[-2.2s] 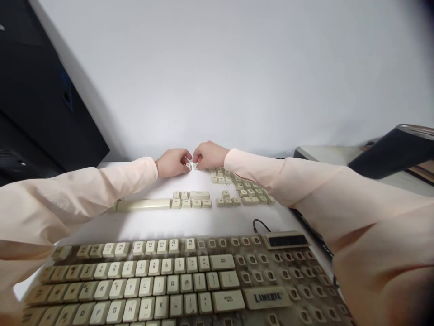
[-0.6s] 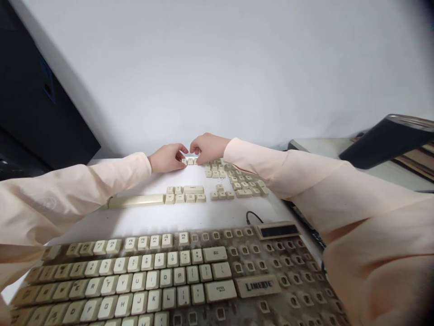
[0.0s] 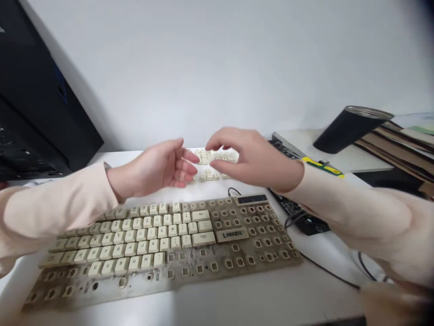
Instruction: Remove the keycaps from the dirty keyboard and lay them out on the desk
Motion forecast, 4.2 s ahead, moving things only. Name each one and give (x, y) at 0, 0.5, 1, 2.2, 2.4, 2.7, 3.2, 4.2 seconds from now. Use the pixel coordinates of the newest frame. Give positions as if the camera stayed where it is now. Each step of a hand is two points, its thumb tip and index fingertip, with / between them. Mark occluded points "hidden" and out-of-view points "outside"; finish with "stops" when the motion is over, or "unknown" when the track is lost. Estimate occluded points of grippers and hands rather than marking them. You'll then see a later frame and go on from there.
left hand: (181, 141)/(193, 161) (187, 190)/(200, 209) (217, 246)/(212, 225) (216, 245)/(211, 231) (216, 245)/(212, 232) (213, 248)/(212, 235) (196, 250)/(211, 229) (198, 193)/(218, 189)
right hand: (212, 163)/(205, 157) (213, 232)/(206, 235) (214, 238)/(211, 242) (216, 236)/(218, 251) (217, 236)/(217, 252) (215, 238)/(216, 253) (223, 223)/(213, 232) (227, 222)/(209, 212)

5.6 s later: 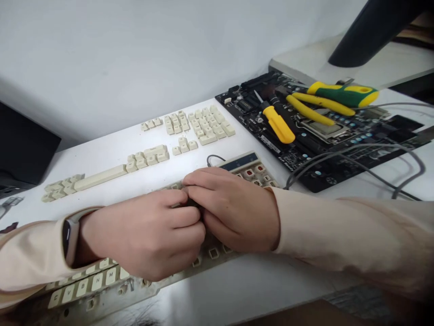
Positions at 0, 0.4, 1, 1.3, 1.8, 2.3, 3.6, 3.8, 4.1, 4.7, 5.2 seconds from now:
wide cream Backspace keycap: hidden hidden hidden hidden hidden hidden (95, 186) (94, 187) (106, 155) (144, 139) (154, 132)
left hand: (194, 250)/(176, 252) (168, 214)/(192, 208) (172, 203)/(181, 201) (185, 196)/(180, 200) (189, 199)/(182, 201) (191, 191)/(184, 200) (105, 144)/(113, 173) (104, 188)/(109, 178) (113, 161)/(125, 147) (138, 145)/(144, 142) (147, 133)/(153, 139)
right hand: (199, 210)/(188, 208) (206, 201)/(185, 202) (209, 198)/(181, 176) (208, 199)/(179, 178) (207, 199)/(177, 180) (199, 199)/(171, 177) (191, 208)/(172, 172) (191, 209)/(169, 173) (192, 207)/(170, 174) (196, 203)/(174, 176) (201, 203)/(175, 176)

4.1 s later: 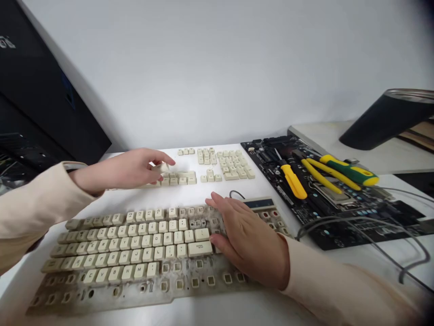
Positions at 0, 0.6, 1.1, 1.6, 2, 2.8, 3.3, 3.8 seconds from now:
wide cream Backspace keycap: (157, 168) (180, 161) (189, 158) hidden hidden (190, 157) stops
left hand: (164, 175)/(171, 165) (176, 165)/(179, 163) (185, 158)/(186, 162) unknown

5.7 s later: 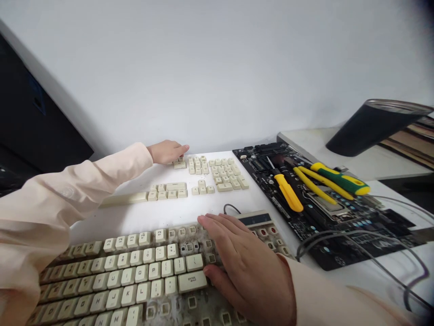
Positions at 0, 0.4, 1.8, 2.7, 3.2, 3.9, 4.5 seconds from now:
cream backslash keycap: (194, 263) (194, 263) hidden (171, 191) (174, 168) (183, 172) (184, 170)
left hand: (189, 147)/(182, 160) (191, 151)/(188, 156) (210, 260)/(210, 258) (181, 196)/(174, 190) (171, 172)/(173, 168) (179, 174)/(181, 175) (181, 173)/(181, 175)

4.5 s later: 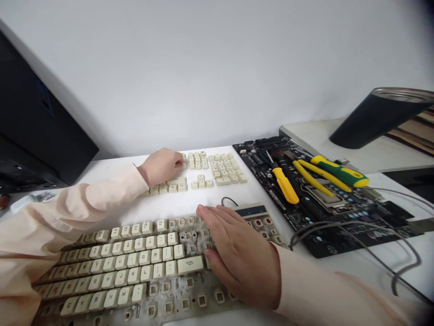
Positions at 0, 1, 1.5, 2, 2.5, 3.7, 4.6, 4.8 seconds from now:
wide cream Enter keycap: hidden (197, 270) (198, 264) (203, 263) (192, 254) (171, 173) (178, 174) (178, 174)
left hand: (181, 167)/(181, 169) (198, 269)/(204, 262) (204, 269)/(199, 259) (206, 270)/(194, 261) (200, 250)/(198, 248) (168, 174)/(173, 175) (174, 173)/(179, 175) (174, 173)/(179, 175)

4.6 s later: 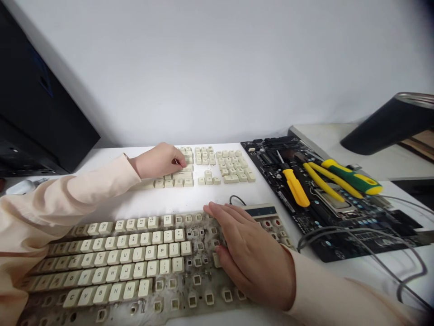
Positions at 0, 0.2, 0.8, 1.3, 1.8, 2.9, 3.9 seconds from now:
left hand: (181, 167)/(185, 169) (181, 167)/(185, 170) (182, 171)/(182, 174) (182, 173)/(181, 177) (176, 164)/(178, 169) (180, 171)/(181, 174) (182, 174)/(182, 179)

